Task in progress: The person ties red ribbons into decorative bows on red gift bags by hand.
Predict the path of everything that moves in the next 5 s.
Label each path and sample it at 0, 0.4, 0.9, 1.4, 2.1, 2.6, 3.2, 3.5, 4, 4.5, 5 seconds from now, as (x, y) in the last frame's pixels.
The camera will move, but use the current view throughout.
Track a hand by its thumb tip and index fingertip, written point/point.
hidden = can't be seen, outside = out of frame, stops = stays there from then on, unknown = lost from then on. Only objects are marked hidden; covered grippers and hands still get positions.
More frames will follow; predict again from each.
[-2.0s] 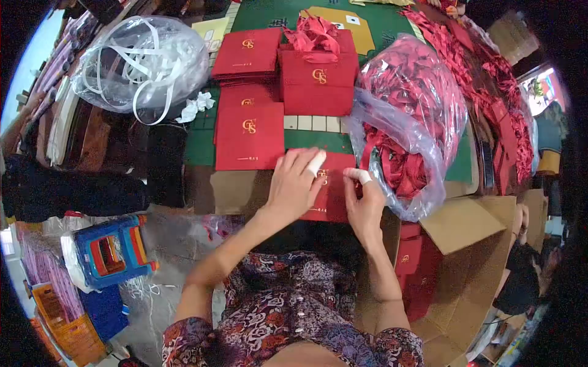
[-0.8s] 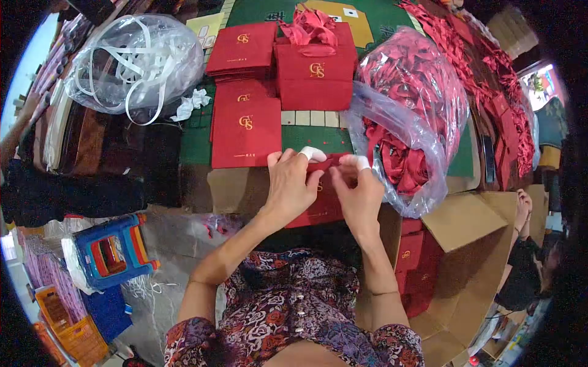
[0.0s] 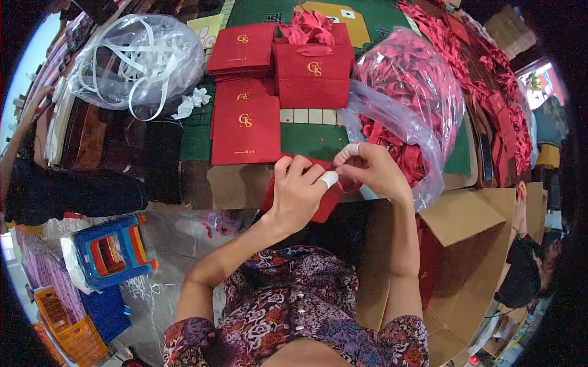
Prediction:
red gift bag with gold logo: (301, 188) (299, 186) (309, 192) (312, 174) (317, 172) (315, 175) stops
red satin ribbon: (346, 183) (341, 184) (331, 188) (333, 161) (339, 158) (341, 151) (336, 167) (329, 155) (328, 147) (327, 142) (326, 137)
left hand: (324, 185)/(328, 178) (322, 187)/(327, 182) (321, 181)/(317, 174) (321, 149)/(315, 142) (324, 168)/(328, 152) (326, 183)/(320, 157) (295, 190)/(300, 177) (298, 184)/(295, 168) (281, 162)/(285, 142) (291, 160)/(291, 142) (295, 159)/(297, 149)
right hand: (340, 170)/(339, 163) (338, 176)/(332, 169) (351, 139)/(349, 142) (334, 200)/(346, 183) (345, 160)/(348, 158) (345, 147)/(349, 150) (354, 157)/(357, 154) (320, 189)/(323, 165) (313, 167)/(316, 160) (308, 157)/(310, 150) (305, 159)/(311, 153)

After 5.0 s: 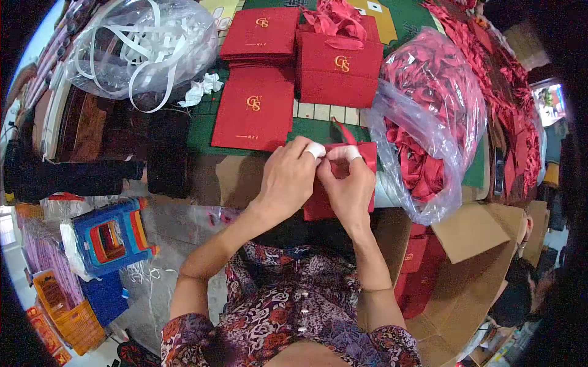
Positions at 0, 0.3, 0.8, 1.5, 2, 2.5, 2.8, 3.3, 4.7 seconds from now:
red gift bag with gold logo: (334, 182) (337, 182) (337, 194) (337, 198) (334, 198) (333, 197) (336, 178) (332, 199) (324, 184)
red satin ribbon: (349, 139) (348, 139) (352, 202) (329, 189) (331, 189) (326, 187) (337, 151) (356, 134) (313, 141)
left hand: (315, 161)/(318, 151) (316, 163)/(315, 153) (325, 180)/(324, 171) (318, 174)/(314, 166) (327, 145)/(317, 136) (330, 142)/(327, 134) (315, 161)/(303, 129) (312, 209)/(303, 155) (322, 218)/(326, 176)
right hand: (325, 161)/(332, 156) (331, 163)/(335, 153) (336, 169)/(333, 167) (337, 125)/(339, 127) (341, 143)/(345, 136) (339, 136)/(335, 135) (364, 122)/(360, 123) (370, 98)/(365, 96) (396, 146)/(398, 139)

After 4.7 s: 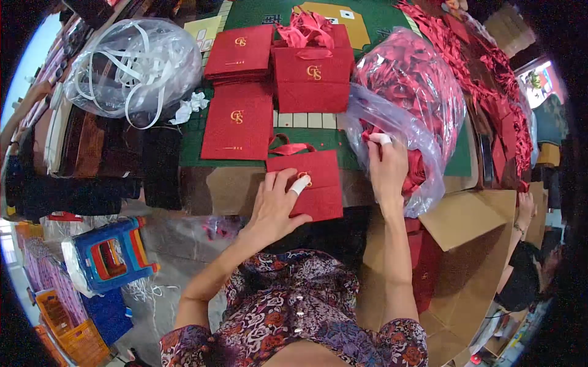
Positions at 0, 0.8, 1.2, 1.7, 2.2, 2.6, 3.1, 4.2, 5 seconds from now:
red satin ribbon: (370, 137) (318, 175) (325, 172) (325, 182) (314, 184) (312, 186) (310, 185) (317, 190) (330, 204)
left hand: (308, 219)/(307, 178) (275, 181)/(279, 172) (282, 171)/(287, 163) (310, 171)/(301, 151) (309, 171)/(303, 149) (307, 169)/(305, 156) (304, 169)/(307, 155) (312, 165)/(311, 156) (318, 181)/(314, 174)
right hand: (373, 144)/(374, 137) (333, 174)/(336, 170) (363, 140)/(368, 141) (352, 151)/(350, 145) (326, 170)/(325, 164) (322, 170)/(326, 166) (323, 175)/(321, 165) (321, 168)/(326, 162) (333, 161)/(335, 156)

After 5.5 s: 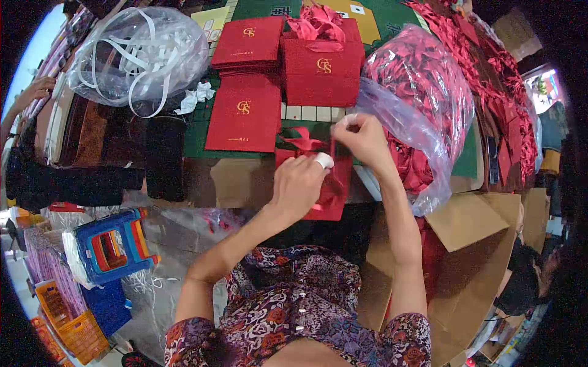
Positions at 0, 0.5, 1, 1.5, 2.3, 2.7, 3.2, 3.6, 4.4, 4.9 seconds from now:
red gift bag with gold logo: (311, 185) (314, 185) (309, 185) (311, 186) (322, 184) (326, 190) (320, 200) (319, 200) (323, 194) (322, 189)
red satin ribbon: (334, 183) (333, 183) (327, 179) (326, 148) (328, 142) (329, 204) (316, 192) (316, 196) (323, 190) (321, 187)
left hand: (327, 169)/(324, 162) (296, 153)/(300, 147) (288, 169)/(285, 150) (292, 172)/(289, 155) (303, 174)/(295, 161) (314, 181)/(306, 171) (308, 172)/(301, 166) (307, 150)/(296, 139) (322, 157)/(317, 153) (320, 159)/(313, 141)
right hand: (332, 135)/(335, 137) (328, 157)/(330, 148) (314, 180)/(316, 173) (308, 174)/(310, 168) (320, 166)/(322, 158) (317, 166)/(316, 168) (325, 129)/(322, 132) (330, 152)/(335, 148) (332, 150)/(328, 144) (335, 143)/(331, 140)

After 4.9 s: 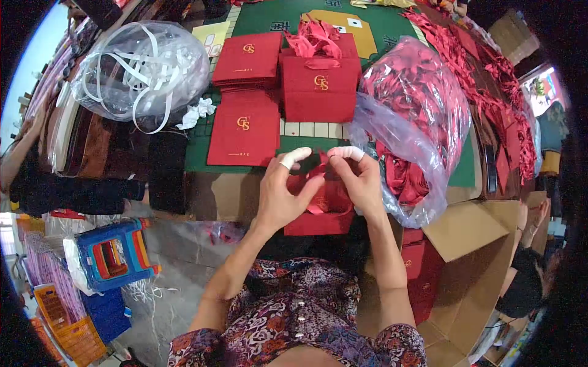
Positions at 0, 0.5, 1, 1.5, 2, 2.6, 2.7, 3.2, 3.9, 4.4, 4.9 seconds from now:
red gift bag with gold logo: (319, 204) (314, 202) (323, 205) (315, 198) (322, 92) (317, 96) stops
red gift bag with gold logo: (243, 131) (243, 131) (243, 131) (243, 131) (243, 131) (243, 131) (244, 133) (255, 158) (286, 193) (311, 201) (310, 201)
red satin ribbon: (287, 160) (287, 160) (326, 157) (317, 156) hidden hidden hidden hidden hidden hidden hidden
red satin ribbon: (318, 202) (317, 204) (325, 184) (327, 165) (324, 70) (317, 73) stops
red satin ribbon: hidden hidden hidden hidden hidden hidden hidden (381, 160) (359, 180) (369, 175) (369, 173)
left hand: (316, 175)/(310, 157) (321, 179)/(299, 147) (309, 217)/(294, 181) (300, 205)/(284, 170) (312, 107)/(288, 80) (271, 167)/(247, 124) (265, 174)/(248, 135) (271, 206)/(276, 192) (295, 189)/(277, 156) (312, 189)/(307, 168) (312, 188)/(312, 171)
right hand: (332, 159)/(328, 156) (334, 161)/(331, 159) (351, 139)/(346, 139) (373, 128)/(369, 110) (338, 155)/(342, 132) (376, 161)/(372, 147) (388, 160)/(382, 148) (379, 170)/(378, 162) (336, 203)/(335, 193) (328, 182)/(331, 178) (326, 182)/(333, 179)

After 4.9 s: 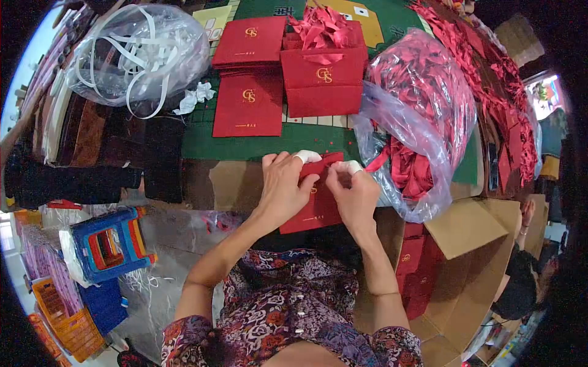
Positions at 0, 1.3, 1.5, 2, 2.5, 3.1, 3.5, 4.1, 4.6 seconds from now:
red gift bag with gold logo: (312, 192) (302, 192) (299, 189) (305, 194) (316, 181) (309, 177) stops
red satin ribbon: (374, 164) (349, 166) (344, 167) (339, 174) (353, 190) (343, 192) (335, 184) (335, 160) (343, 156)
left hand: (315, 178)/(315, 160) (318, 182)/(323, 177) (321, 187)/(325, 178) (324, 181)/(318, 172) (328, 159)/(325, 142) (304, 210)/(315, 204) (283, 194)/(290, 185) (295, 196)/(298, 186) (296, 196)/(299, 189)
right hand: (330, 172)/(337, 169) (335, 171)/(333, 167) (329, 175)/(329, 175) (357, 149)/(357, 144) (348, 171)/(342, 171) (352, 181)/(348, 172) (350, 190)/(359, 177) (312, 190)/(310, 182) (312, 196)/(315, 188)

